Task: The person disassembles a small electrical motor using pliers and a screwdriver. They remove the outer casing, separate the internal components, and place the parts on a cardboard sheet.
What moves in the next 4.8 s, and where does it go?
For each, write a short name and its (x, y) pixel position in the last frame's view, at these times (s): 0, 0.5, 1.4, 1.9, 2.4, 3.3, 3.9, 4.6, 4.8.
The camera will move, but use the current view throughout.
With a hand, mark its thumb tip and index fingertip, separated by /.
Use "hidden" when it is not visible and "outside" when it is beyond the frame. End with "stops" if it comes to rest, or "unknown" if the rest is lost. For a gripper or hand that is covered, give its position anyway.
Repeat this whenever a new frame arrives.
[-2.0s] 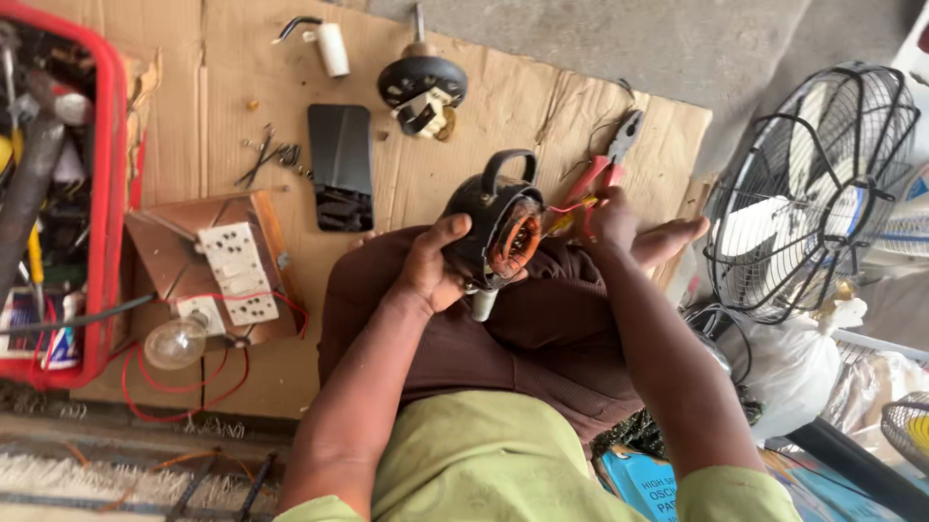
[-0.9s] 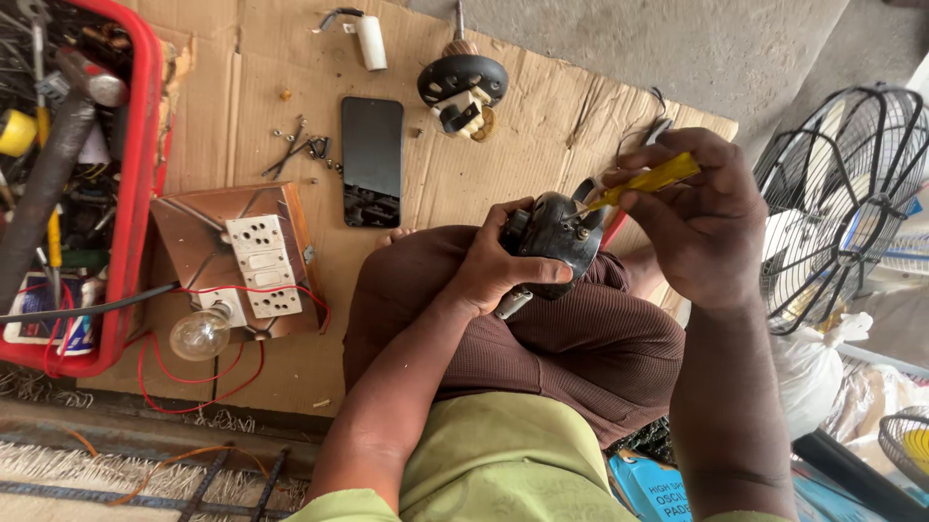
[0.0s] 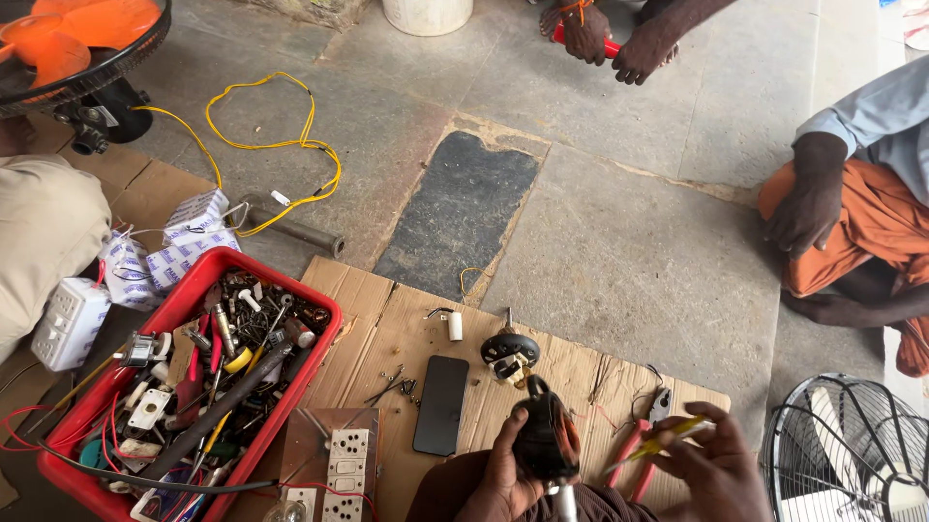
black motor housing with copper stator: (546, 435) (549, 437) (559, 453) (561, 453) (572, 469) (628, 484) (679, 500) outside (680, 502)
round black motor end cover: hidden hidden hidden hidden hidden (560, 488) (382, 353) stops
small yellow screwdriver: (665, 438) (705, 519) (600, 502) (616, 493) (649, 477) hidden hidden hidden hidden
left hand: (519, 410)/(556, 414) (535, 440)/(546, 438) (558, 458)/(541, 427) (560, 458)/(543, 426) (567, 477)/(555, 438) (546, 495)/(562, 456) (363, 349)/(368, 345) (366, 394)/(375, 386) (456, 418)/(460, 420)
right hand: (672, 442)/(683, 414) outside outside (628, 512)/(623, 511) (642, 470)/(637, 472) (696, 481)/(670, 475) (754, 499)/(702, 480) outside/(739, 492) (765, 519)/(719, 475)

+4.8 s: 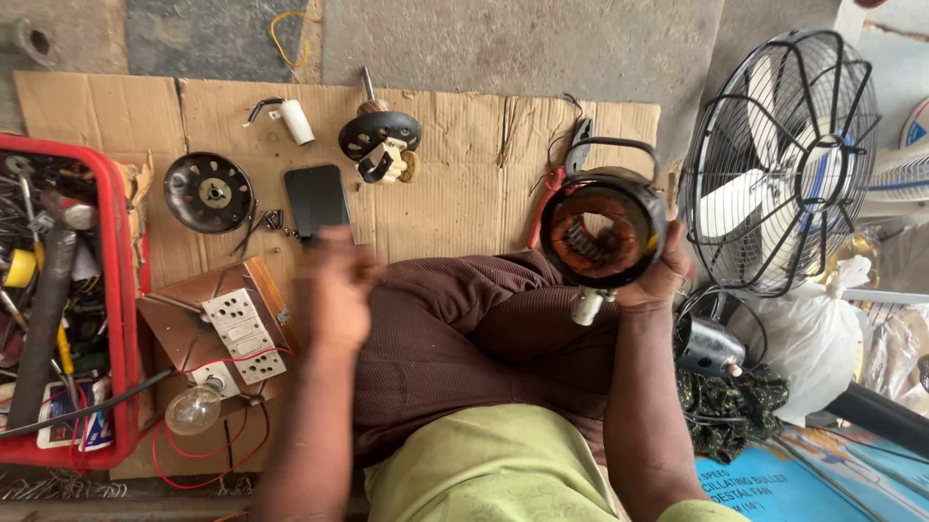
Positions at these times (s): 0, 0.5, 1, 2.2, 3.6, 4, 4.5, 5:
black motor housing with copper stator: (601, 232) (524, 265) (495, 273) (599, 199) (538, 169) (508, 159) stops
small yellow screwdriver: hidden (639, 273) (569, 208) (555, 216) stops
hammer with dark handle: (46, 312) (46, 312) (46, 312) (46, 312) (46, 312) (47, 277) (83, 276) (83, 276)
green-handled screwdriver: hidden hidden hidden hidden (74, 347) (74, 347) (52, 318) (53, 339)
left hand: (340, 233)/(352, 228) (485, 229)/(524, 213) (437, 245)/(494, 207) (429, 251)/(427, 230) (256, 283)/(250, 275) (41, 343)/(24, 338) (111, 314)/(81, 329) (111, 333)/(55, 352)
right hand: (683, 226)/(641, 194) (603, 268)/(594, 243) (589, 184)/(562, 174) (610, 219)/(682, 200) (555, 164)/(533, 182) (521, 146)/(506, 156) (528, 155)/(510, 165) (531, 157)/(513, 170)

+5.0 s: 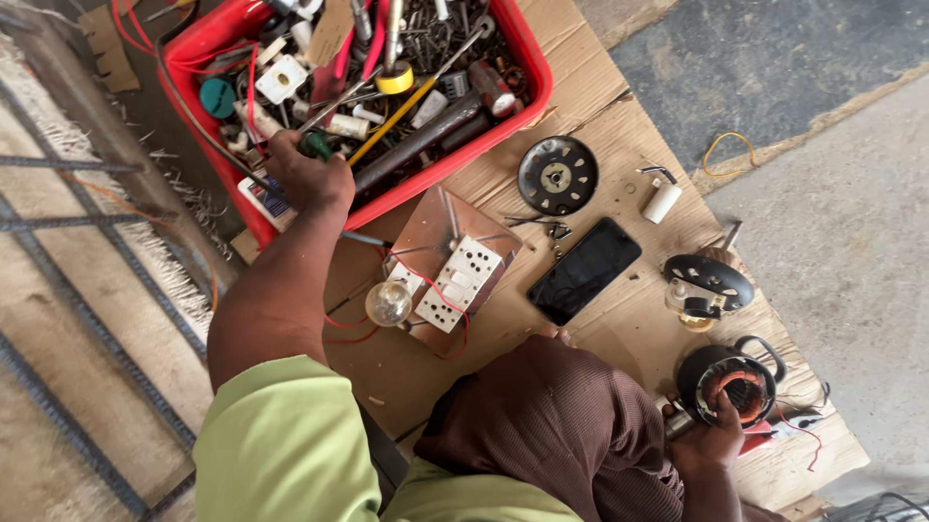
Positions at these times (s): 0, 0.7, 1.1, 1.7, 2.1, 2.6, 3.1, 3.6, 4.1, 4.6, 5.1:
pink-handled pliers: (363, 41) (363, 41) (363, 41) (363, 41) (363, 24) outside outside outside outside outside outside
thin metal rod: hidden hidden hidden (368, 163) (394, 142) (218, 106) (648, 392) (636, 427) (625, 394) (596, 379) (590, 382)
left hand: (334, 157)/(290, 128) (305, 113)/(281, 94) (259, 141)/(242, 128) (339, 75)/(341, 58) (368, 46)/(371, 57) outside (653, 487)/(670, 452) (653, 409)/(677, 323) (641, 385)/(645, 342) (599, 357)/(602, 344) (593, 359)/(598, 344)
right hand: (726, 387)/(697, 374) (710, 392)/(697, 371) (700, 412)/(675, 402) (760, 459)/(750, 440) (758, 470)/(747, 453) (777, 470)/(765, 449) (786, 453)/(738, 389) outside/(740, 504) (698, 510)/(699, 483) (708, 467)/(721, 458) (686, 412)/(675, 401)

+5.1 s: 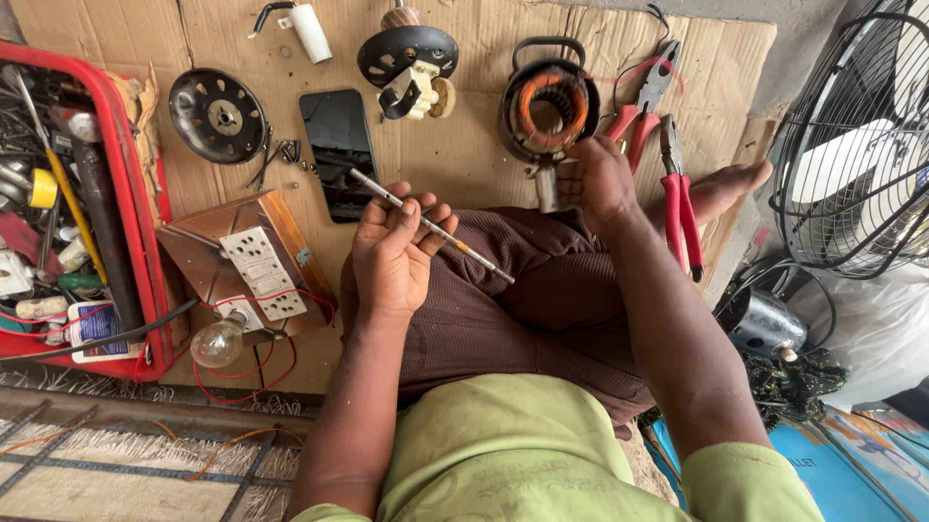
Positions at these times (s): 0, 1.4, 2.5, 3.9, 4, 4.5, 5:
black motor housing with copper stator: (549, 110) (536, 139) (535, 140) (530, 141) (530, 142) (524, 129) (521, 137)
pink-handled pliers: (678, 196) (724, 160) (703, 191) outside (821, 311) (743, 268) (776, 257)
thin metal rod: (431, 226) (628, 148) hidden (611, 180) (612, 179) (590, 149) (595, 191)
left hand: (410, 207)/(405, 190) (630, 163)/(645, 140) (595, 170)/(595, 164) (576, 181)/(595, 169) (577, 183)/(589, 181) (571, 171)/(580, 165) (559, 181)/(582, 178)
right hand: (579, 147)/(570, 145) (681, 233)/(702, 190) (670, 288)/(699, 254) (720, 328)/(769, 286) (661, 303)/(696, 265) (649, 329)/(675, 297) (650, 331)/(689, 296)

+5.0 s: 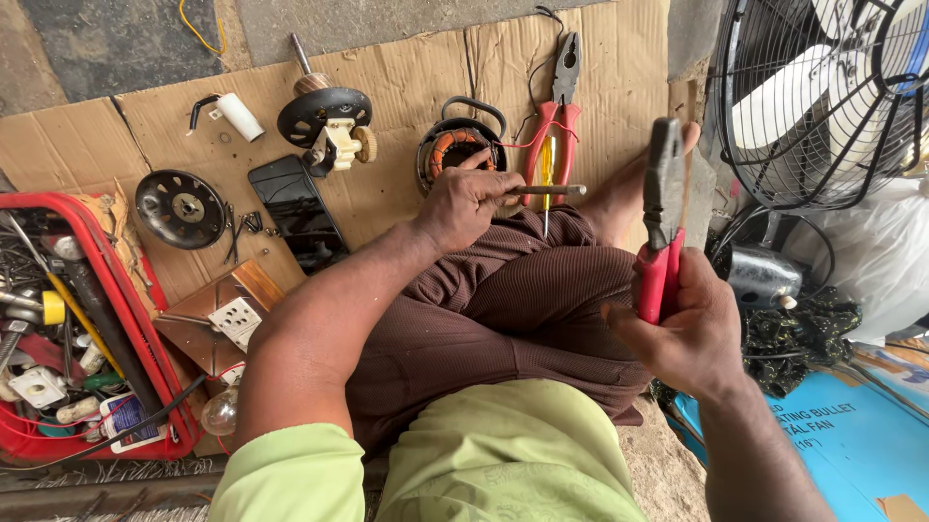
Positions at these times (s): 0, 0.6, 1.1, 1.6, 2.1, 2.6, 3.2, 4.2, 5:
black motor housing with copper stator: (459, 157) (463, 156) (455, 152) (455, 152) (461, 147) (470, 141) (498, 79) (506, 61) (506, 61)
small yellow screwdriver: (546, 174) (546, 174) (546, 174) (546, 174) (546, 174) (546, 174) (546, 174) (554, 158) (585, 93)
red-handled pliers: (557, 113) (557, 113) (557, 113) (557, 113) (557, 113) (557, 113) (557, 113) (560, 90) (595, 23)
pink-handled pliers: (660, 232) (608, 217) (647, 187) (620, 67) (641, 50) stops
thin metal rod: (540, 190) (476, 134) (406, 72) (294, 143) (273, 54) (233, 65) (156, 72) (394, 108) (454, 117)
rotor with black cover and white gearbox: (325, 120) (325, 120) (325, 120) (325, 120) (326, 105) (315, 112) (240, 111) (246, 123) (246, 123)
left hand: (504, 189)/(524, 181) (499, 192)/(520, 186) (423, 150)/(431, 135) (330, 205)/(327, 187) (379, 106)/(294, 106) (340, 115)/(287, 115) (256, 75)/(204, 111) (389, 146)/(373, 137) (455, 164)/(419, 147)
right hand: (610, 315)/(640, 273) (598, 308)/(618, 271) (623, 236)/(632, 197) (586, 128)/(617, 108) (467, 145)/(466, 151) (477, 144)/(472, 140) (500, 87)/(499, 87) (535, 152)/(575, 132) (574, 107)/(607, 88)

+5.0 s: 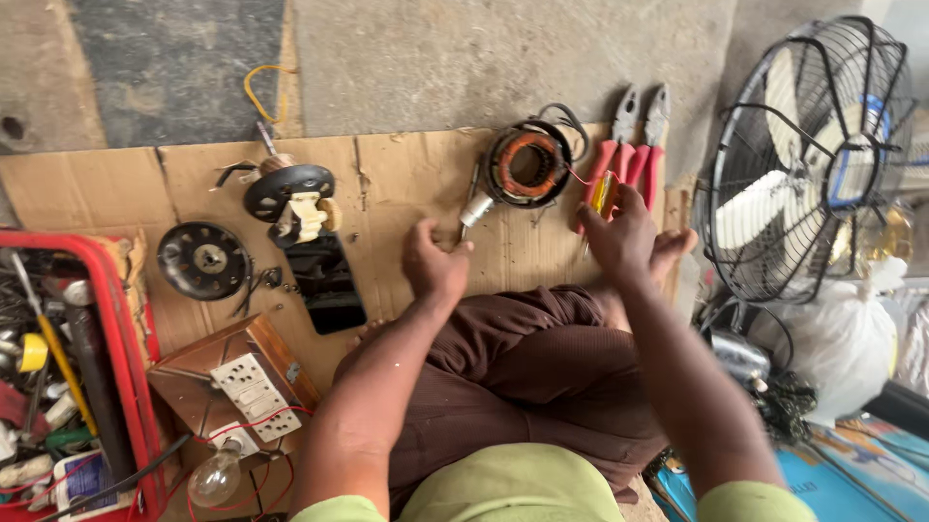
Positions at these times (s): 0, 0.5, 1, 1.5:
black motor housing with copper stator: (525, 164) (523, 163) (567, 120) (584, 100)
thin metal rod: (470, 200) (440, 201) (356, 200) (352, 206)
left hand: (468, 241)/(435, 223) (444, 237)/(439, 233) (377, 244)/(361, 249) (384, 256)/(392, 272)
right hand: (580, 205)/(608, 192) (511, 164)/(508, 174) (566, 124)/(568, 130) (691, 304)/(688, 310)

